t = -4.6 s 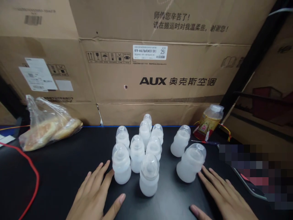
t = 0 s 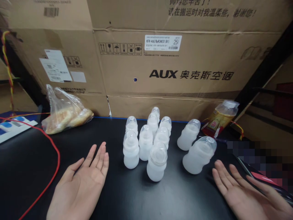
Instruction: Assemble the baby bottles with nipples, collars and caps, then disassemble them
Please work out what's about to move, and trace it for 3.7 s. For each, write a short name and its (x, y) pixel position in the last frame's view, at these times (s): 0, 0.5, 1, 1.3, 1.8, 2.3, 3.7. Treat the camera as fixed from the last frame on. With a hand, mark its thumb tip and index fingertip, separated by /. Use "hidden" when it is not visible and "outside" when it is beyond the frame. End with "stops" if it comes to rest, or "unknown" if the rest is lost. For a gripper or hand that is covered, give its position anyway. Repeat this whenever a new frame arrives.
left hand: (89, 159)/(95, 146) (89, 159)/(95, 147) (88, 159)/(95, 147) (89, 159)/(95, 146) (89, 159)/(95, 147) (88, 160)/(93, 147) (133, 164)/(119, 143)

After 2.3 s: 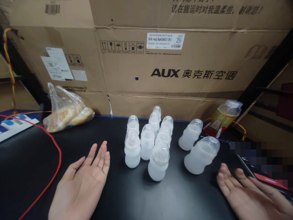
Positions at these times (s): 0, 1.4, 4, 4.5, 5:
translucent baby bottle with clear cap: (133, 150) (133, 150) hidden hidden outside
left hand: (89, 158)/(95, 145) (135, 164)/(120, 142) unknown

